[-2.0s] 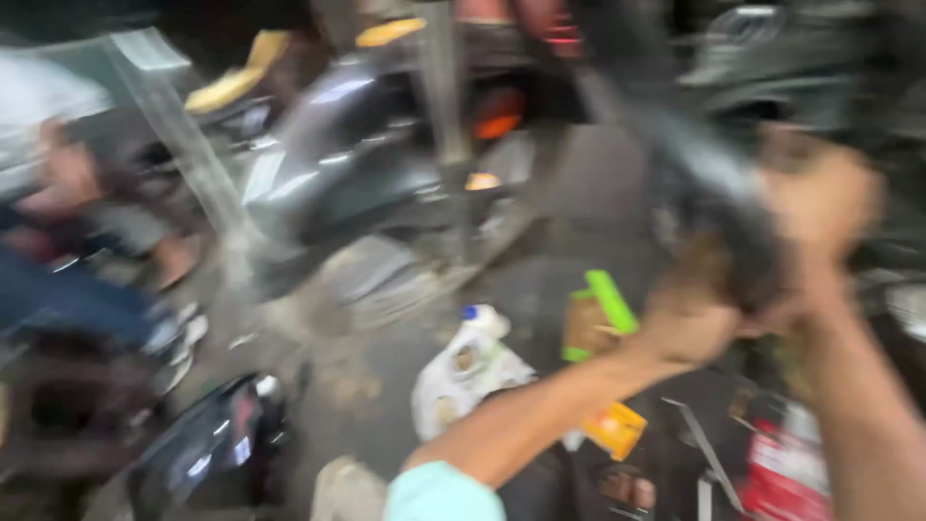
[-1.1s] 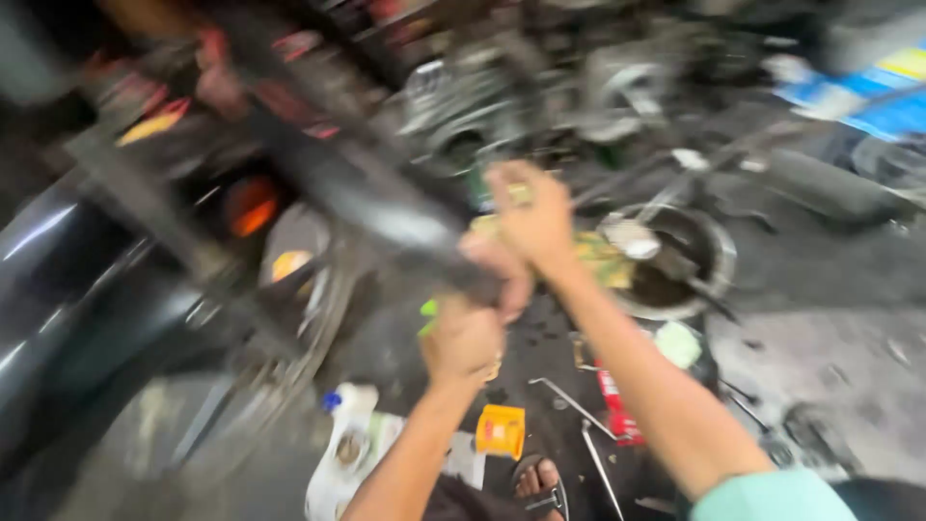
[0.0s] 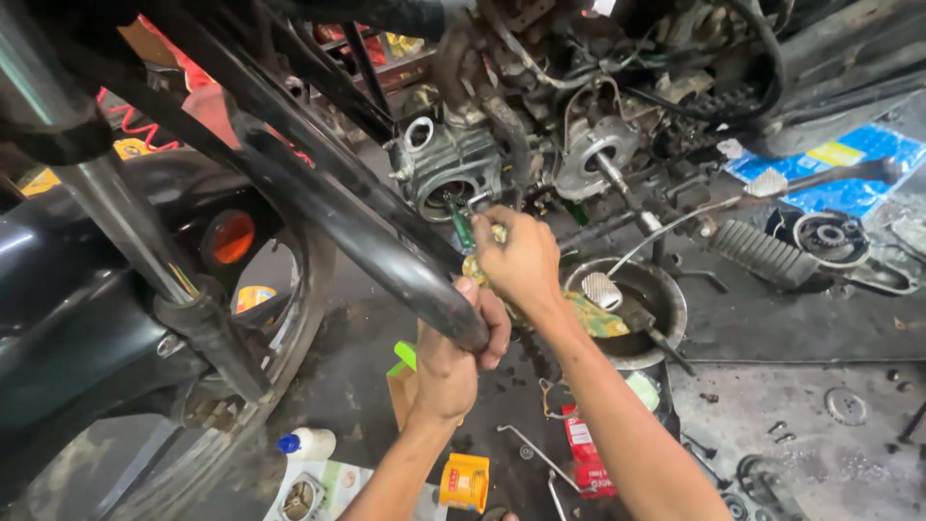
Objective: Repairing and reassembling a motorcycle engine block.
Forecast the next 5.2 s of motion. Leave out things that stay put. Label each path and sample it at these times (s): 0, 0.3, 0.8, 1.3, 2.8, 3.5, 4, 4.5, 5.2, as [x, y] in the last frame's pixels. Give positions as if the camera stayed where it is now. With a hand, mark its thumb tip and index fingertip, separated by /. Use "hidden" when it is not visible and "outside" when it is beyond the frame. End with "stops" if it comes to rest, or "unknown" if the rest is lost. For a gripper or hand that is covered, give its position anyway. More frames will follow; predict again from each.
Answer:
yellow-green patterned rag: [584, 313] [589, 320] [515, 259] [516, 264] [496, 280] [483, 280] [463, 284] [549, 255] [514, 265]
left hand: [459, 287]/[494, 336] [460, 285]/[494, 339] [466, 285]/[499, 335] [460, 279]/[491, 333] [515, 326]/[512, 303] [512, 321]/[509, 309] [505, 314]/[515, 313] [495, 316]/[509, 327] [454, 289]/[485, 328]
right hand: [476, 221]/[479, 218] [475, 215]/[479, 213] [482, 193]/[503, 184] [479, 198]/[495, 200] [465, 201]/[507, 207] [461, 187]/[498, 200] [457, 187]/[468, 215] [460, 185]/[476, 221] [472, 193]/[499, 190]

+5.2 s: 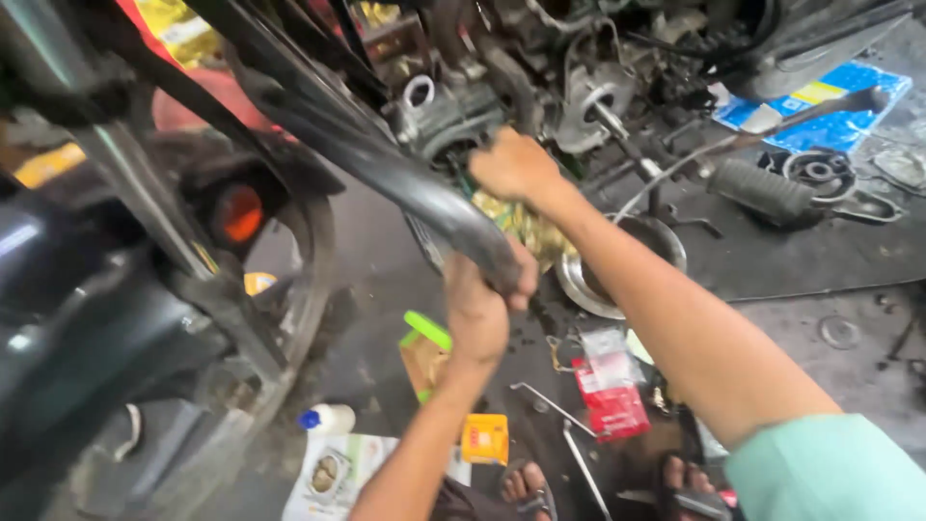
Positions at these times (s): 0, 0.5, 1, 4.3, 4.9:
yellow-green patterned rag: [524, 227] [530, 236] [536, 246] [587, 358] [565, 374]
silver cam sprocket: hidden hidden hidden outside [635, 339]
left hand: [486, 246]/[519, 282] [392, 314]/[401, 318] [406, 369]/[387, 339] [616, 329]/[620, 319] [581, 294]/[570, 285]

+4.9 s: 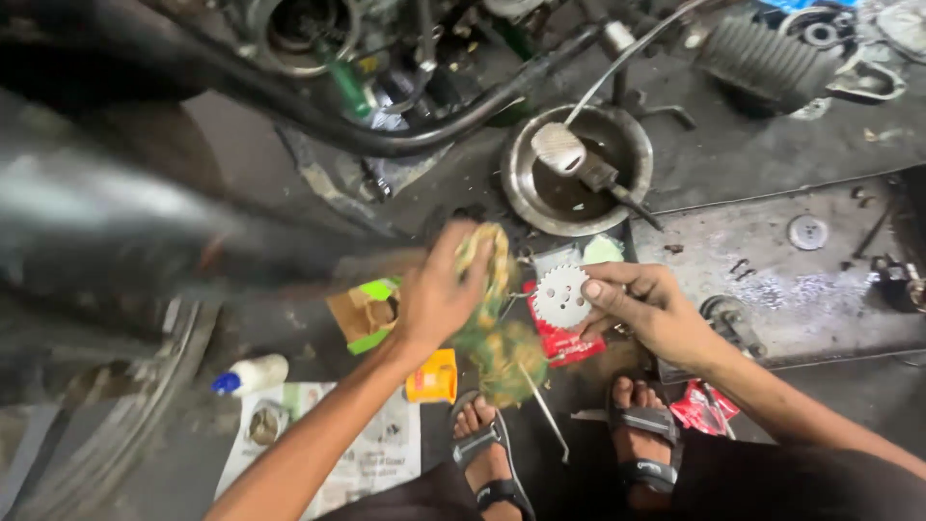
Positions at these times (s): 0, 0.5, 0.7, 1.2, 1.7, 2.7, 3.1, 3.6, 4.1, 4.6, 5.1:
yellow-green patterned rag: [499, 326] [554, 332] [569, 325] [576, 285] [541, 429] stops
silver cam sprocket: [563, 297] [580, 277] [593, 285] [604, 290] hidden hidden hidden hidden [509, 282] [430, 171] [336, 96]
green-handled screwdriver: [347, 87] [347, 87] [347, 87] [347, 87] [347, 87] [328, 80] [446, 204] [554, 302] [552, 322] [552, 322] hidden
left hand: [487, 246]/[475, 232] [564, 301]/[558, 279] [593, 327]/[590, 300] [565, 286]/[567, 243] [498, 420]/[492, 383] [294, 50]/outside [324, 113]/[275, 89] [345, 146]/[304, 121] [298, 97]/[247, 35] [275, 59]/outside [279, 59]/outside
right hand: [591, 294]/[568, 289] [605, 287]/[592, 261] [616, 264]/[561, 249] [602, 291]/[560, 297] [487, 233]/[538, 255] [339, 108]/[325, 48] [456, 223]/[424, 206] [558, 321]/[559, 296] [524, 280]/[497, 255] [454, 182]/[443, 131] [365, 118]/[376, 96]

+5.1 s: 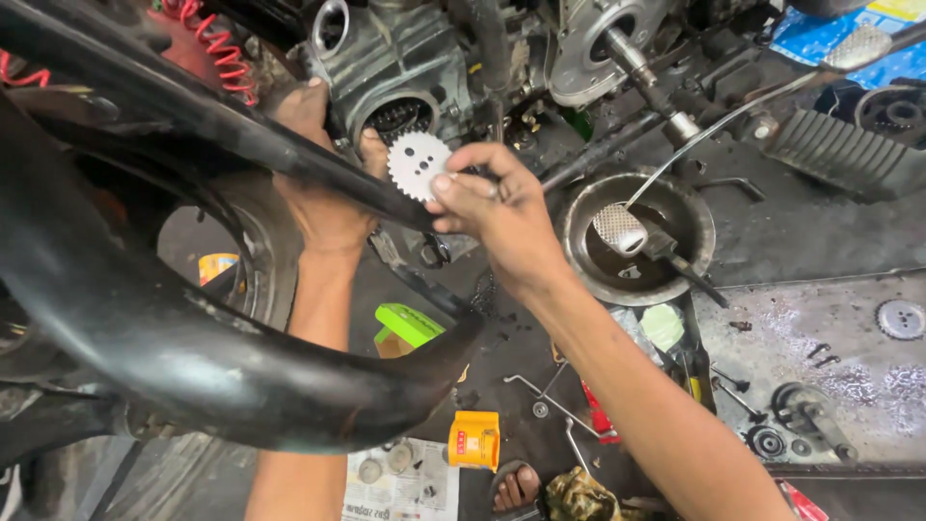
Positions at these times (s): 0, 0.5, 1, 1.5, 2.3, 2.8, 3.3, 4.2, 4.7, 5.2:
silver cam sprocket: [420, 165] [412, 155] [409, 136] [407, 126] [397, 120] [406, 116] [399, 119] [386, 125] hidden hidden
left hand: [370, 131]/[317, 84] [372, 131]/[318, 88] [372, 143]/[316, 86] [385, 147]/[319, 84] [395, 130]/[311, 83] [391, 147]/[316, 92] [465, 192]/[418, 163] [370, 135]/[289, 93] [342, 165]/[320, 135] unknown
right hand: [444, 185]/[454, 165] [432, 168]/[429, 156] [416, 179]/[423, 133] [405, 162]/[409, 122] [431, 181]/[419, 112] [443, 189]/[413, 133] [561, 355]/[564, 338] [431, 205]/[412, 196] [437, 179]/[407, 186] [283, 202]/[260, 215]

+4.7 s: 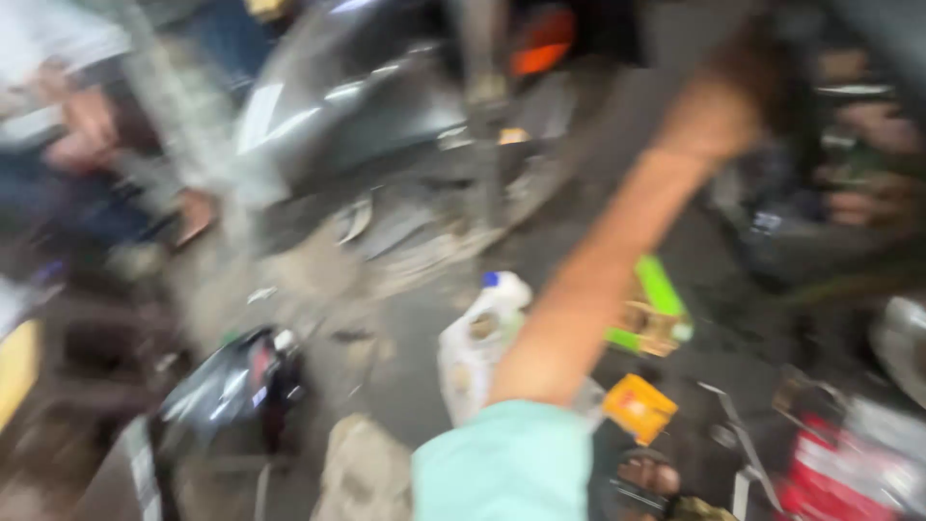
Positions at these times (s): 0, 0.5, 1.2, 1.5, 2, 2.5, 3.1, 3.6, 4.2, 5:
silver cam sprocket: hidden hidden [883, 97] [865, 90] [858, 93] [864, 95] [854, 91] [841, 90] [834, 91] [834, 110]
green-handled screwdriver: hidden hidden [892, 154] [902, 164] [902, 166] [899, 156] [920, 154] [903, 161] [909, 126] [897, 141]
right hand: [918, 159]/[870, 148] [733, 97]/[701, 96] [876, 165]/[853, 150] [877, 178]/[857, 162] [880, 177]/[859, 158] [887, 161]/[860, 151] [886, 173]/[874, 143] [884, 187]/[872, 148] [903, 140]/[857, 135] [885, 154]/[842, 152]

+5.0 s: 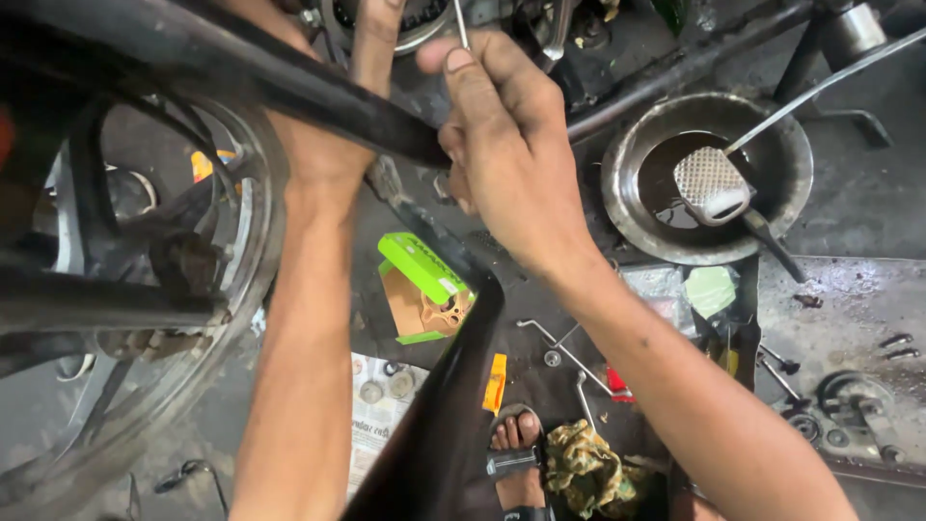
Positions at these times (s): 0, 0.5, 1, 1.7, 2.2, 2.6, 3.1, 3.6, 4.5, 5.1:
silver cam sprocket: [405, 10] outside outside outside outside outside outside outside outside outside
green-handled screwdriver: [463, 36] [504, 157] [460, 44] [461, 47] [460, 48] outside [517, 73] [543, 228] [563, 349] hidden
left hand: [387, 16]/outside [400, 19]/outside outside outside [395, 7]/outside [398, 5]/outside [403, 4]/outside [391, 23]/outside [390, 33]/outside outside
right hand: [460, 60]/[426, 75] [520, 180]/[512, 141] [462, 47]/[444, 21] [431, 13]/outside [428, 35]/outside [432, 43]/outside [495, 57]/[516, 31] [876, 2]/[839, 30] [575, 376]/[582, 369] [743, 28]/outside

